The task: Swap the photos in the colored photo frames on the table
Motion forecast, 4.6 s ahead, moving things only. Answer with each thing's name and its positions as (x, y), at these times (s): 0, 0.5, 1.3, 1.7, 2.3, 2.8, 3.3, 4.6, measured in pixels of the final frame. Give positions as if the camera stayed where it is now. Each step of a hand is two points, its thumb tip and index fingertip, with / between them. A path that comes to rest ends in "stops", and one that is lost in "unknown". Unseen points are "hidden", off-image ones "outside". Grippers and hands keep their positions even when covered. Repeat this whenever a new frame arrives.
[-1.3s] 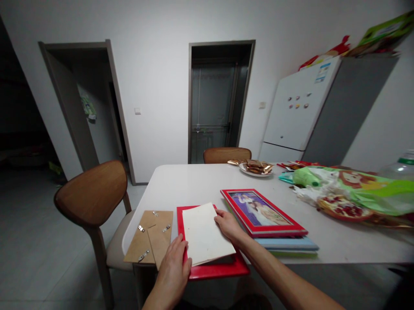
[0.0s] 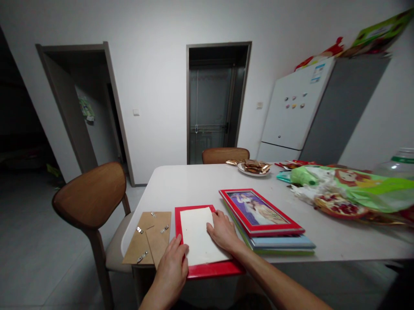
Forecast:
red photo frame: (206, 239) (206, 239) (209, 241) (206, 239) (207, 239) (205, 240) (207, 238) (194, 235)
brown frame backing board: (149, 238) (149, 238) (149, 238) (149, 238) (149, 238) (149, 238) (152, 236) (193, 233)
left hand: (184, 257)/(191, 251) (183, 257)/(190, 248) (183, 257)/(187, 241) (183, 259)/(185, 242) (190, 263)/(186, 243) (183, 261)/(186, 246) (145, 273)/(152, 250) (198, 274)/(198, 259)
right hand: (210, 223)/(211, 217) (214, 222)/(211, 214) (218, 221)/(211, 212) (218, 222)/(212, 212) (212, 227)/(211, 216) (206, 232)/(204, 225) (151, 271)/(155, 246) (209, 249)/(202, 241)

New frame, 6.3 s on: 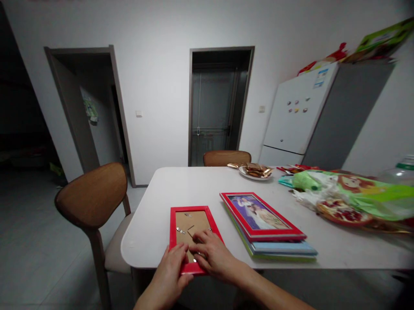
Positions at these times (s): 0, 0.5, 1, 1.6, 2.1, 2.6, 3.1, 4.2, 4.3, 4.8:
brown frame backing board: (195, 235) (194, 236) (194, 236) (194, 236) (194, 236) (194, 236) (196, 235) (192, 235) (192, 237) (183, 236)
left hand: (187, 274)/(190, 245) (187, 275)/(189, 247) (188, 274)/(190, 247) (188, 274)/(191, 250) (189, 278)/(193, 260) (190, 280)/(194, 260) (188, 273)/(193, 258) (179, 241)/(181, 228) (178, 241)/(179, 229) (169, 238)/(170, 227)
right hand: (195, 254)/(190, 253) (196, 254)/(191, 257) (198, 260)/(196, 263) (196, 241)/(195, 237) (180, 227)/(181, 228) (188, 218)/(186, 217) (200, 246)/(199, 232) (206, 227)/(203, 230) (206, 228)/(204, 231) (208, 224)/(207, 227)

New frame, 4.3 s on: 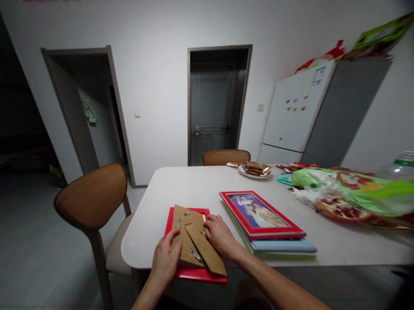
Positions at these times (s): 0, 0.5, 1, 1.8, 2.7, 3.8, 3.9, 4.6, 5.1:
red photo frame: (195, 241) (195, 243) (198, 242) (209, 238) (208, 241) (209, 246) stops
couple photo with white back: hidden (199, 239) (199, 239) (188, 221) (173, 241) (205, 223) (213, 230) (207, 237) (210, 238)
brown frame backing board: (192, 237) (183, 236) (146, 235) (144, 241) stops
left hand: (179, 241)/(180, 230) (170, 238)/(170, 228) (134, 247)/(132, 233) (185, 234)/(184, 215) (164, 271)/(169, 248) (187, 236)/(183, 223) (189, 245)/(180, 227) (188, 267)/(190, 241) (187, 263)/(191, 240)
right hand: (207, 228)/(205, 231) (209, 224)/(208, 227) (217, 229)/(213, 219) (219, 218)/(219, 203) (222, 227)/(219, 219) unknown

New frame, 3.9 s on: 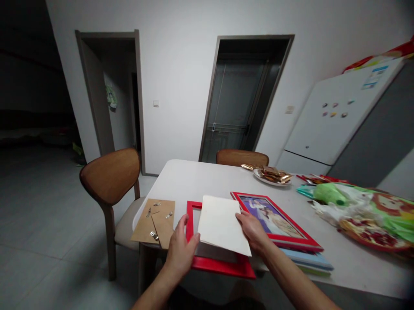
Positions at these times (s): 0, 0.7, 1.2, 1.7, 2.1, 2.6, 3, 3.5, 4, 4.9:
couple photo with white back: (222, 225) (214, 231) (216, 232) (214, 232) (212, 234) (209, 236) stops
brown frame backing board: (155, 223) (155, 223) (155, 223) (155, 223) (155, 223) (155, 223) (155, 223) (156, 219) (190, 217) (212, 232)
left hand: (198, 233)/(190, 216) (193, 253)/(197, 230) (192, 250)/(198, 230) (192, 252)/(199, 233) (171, 248)/(177, 223) (195, 281)/(202, 245) (194, 277)/(204, 247) (141, 243)/(146, 227) (179, 243)/(180, 226) (200, 259)/(202, 244)
right hand: (233, 216)/(229, 212) (225, 221)/(217, 215) (225, 221)/(218, 215) (224, 220)/(225, 218) (221, 223)/(224, 213) (219, 223)/(218, 225) (212, 231)/(212, 223) (158, 245)/(161, 230) (206, 237)/(198, 219) (229, 250)/(221, 236)

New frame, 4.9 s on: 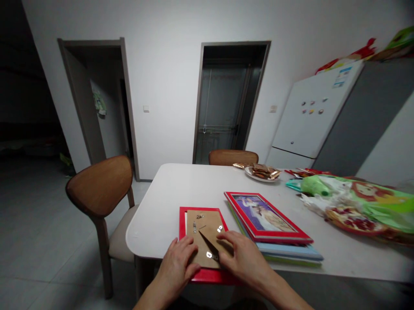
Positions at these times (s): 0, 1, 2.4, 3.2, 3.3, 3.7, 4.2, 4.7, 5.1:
red photo frame: (207, 242) (200, 236) (196, 231) (196, 230) (196, 230) (196, 230) stops
brown frame backing board: (206, 237) (199, 233) (194, 228) (195, 228) (195, 228) (195, 228) stops
left hand: (196, 266)/(198, 249) (195, 277)/(198, 264) (190, 267)/(190, 253) (190, 267)/(190, 251) (189, 267)/(190, 251) (190, 267)/(190, 251) (189, 266)/(190, 247) (189, 265)/(191, 240) (189, 266)/(192, 240)
right hand: (223, 253)/(216, 239) (219, 251)/(211, 240) (197, 241)/(191, 238) (199, 243)/(193, 239) (199, 242)/(192, 236) (199, 242)/(191, 228) (199, 242)/(193, 230) (201, 243)/(198, 238) (203, 239)/(201, 236)

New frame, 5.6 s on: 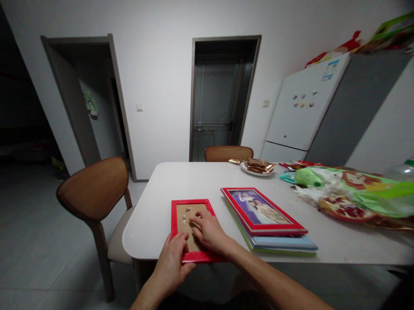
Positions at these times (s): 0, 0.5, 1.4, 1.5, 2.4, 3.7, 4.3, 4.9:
left hand: (189, 264)/(192, 239) (190, 264)/(193, 247) (194, 273)/(193, 244) (195, 274)/(194, 244) (190, 266)/(192, 243) stops
right hand: (194, 228)/(191, 224) (183, 226)/(180, 230) (189, 209)/(189, 211) (190, 208)/(190, 208) (205, 248)/(198, 249) (203, 258)/(199, 264) (210, 218)/(207, 220) (213, 223)/(211, 228)

